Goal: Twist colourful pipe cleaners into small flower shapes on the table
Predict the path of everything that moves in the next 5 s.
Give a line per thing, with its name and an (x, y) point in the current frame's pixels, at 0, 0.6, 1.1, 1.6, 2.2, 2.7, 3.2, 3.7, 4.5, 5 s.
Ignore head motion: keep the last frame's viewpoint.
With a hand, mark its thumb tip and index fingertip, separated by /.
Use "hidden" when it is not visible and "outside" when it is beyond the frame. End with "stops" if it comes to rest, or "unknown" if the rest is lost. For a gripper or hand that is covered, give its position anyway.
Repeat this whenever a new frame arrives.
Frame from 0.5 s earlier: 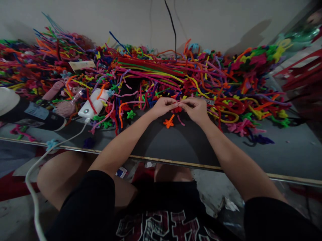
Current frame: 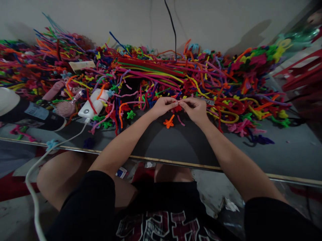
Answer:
left hand: (181, 103)/(179, 106) (179, 100)/(176, 98) (180, 101)/(178, 100) (180, 103)/(178, 102) (180, 101)/(178, 102) (179, 103)/(177, 102) (182, 105)/(175, 104) (181, 104)/(174, 105) (181, 102)/(178, 105) (182, 103)/(179, 106)
right hand: (180, 103)/(178, 102) (178, 105)/(179, 104) (176, 107)/(178, 105) (176, 108)/(178, 107) (176, 108)/(179, 109) (176, 108)/(177, 108) (176, 108)/(177, 109) (176, 107)/(178, 110) (177, 108)/(179, 112) (176, 109)/(180, 114)

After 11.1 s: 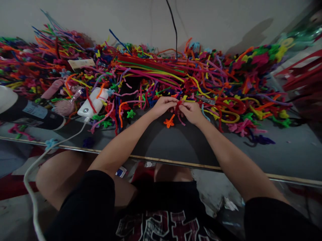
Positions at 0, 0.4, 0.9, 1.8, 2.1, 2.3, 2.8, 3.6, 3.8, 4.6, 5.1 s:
right hand: (178, 106)/(178, 112) (178, 106)/(179, 113) (177, 106)/(179, 113) (179, 101)/(180, 106) (180, 100)/(181, 106) (179, 101)/(180, 108) (177, 105)/(180, 111) stops

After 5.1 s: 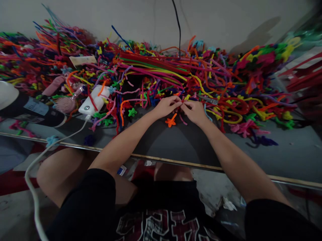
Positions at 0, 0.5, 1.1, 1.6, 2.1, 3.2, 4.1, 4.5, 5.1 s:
left hand: (182, 103)/(182, 105) (182, 107)/(180, 105) (180, 106)/(182, 100) (181, 102)/(182, 97) (183, 105)/(181, 100) (182, 103)/(181, 99) (183, 105)/(179, 102) (182, 102)/(181, 101) (181, 103)/(182, 104)
right hand: (180, 104)/(181, 111) (179, 106)/(181, 112) (180, 102)/(179, 99) (182, 100)/(181, 99) stops

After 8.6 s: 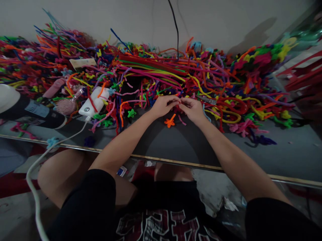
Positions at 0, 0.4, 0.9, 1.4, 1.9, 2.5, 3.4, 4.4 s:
right hand: (177, 105)/(176, 102) (180, 106)/(176, 103) (179, 107)/(175, 104) (179, 109)/(174, 105) (177, 106)/(175, 105) (177, 107)/(175, 106) (178, 107)/(175, 108) (179, 108)/(176, 109)

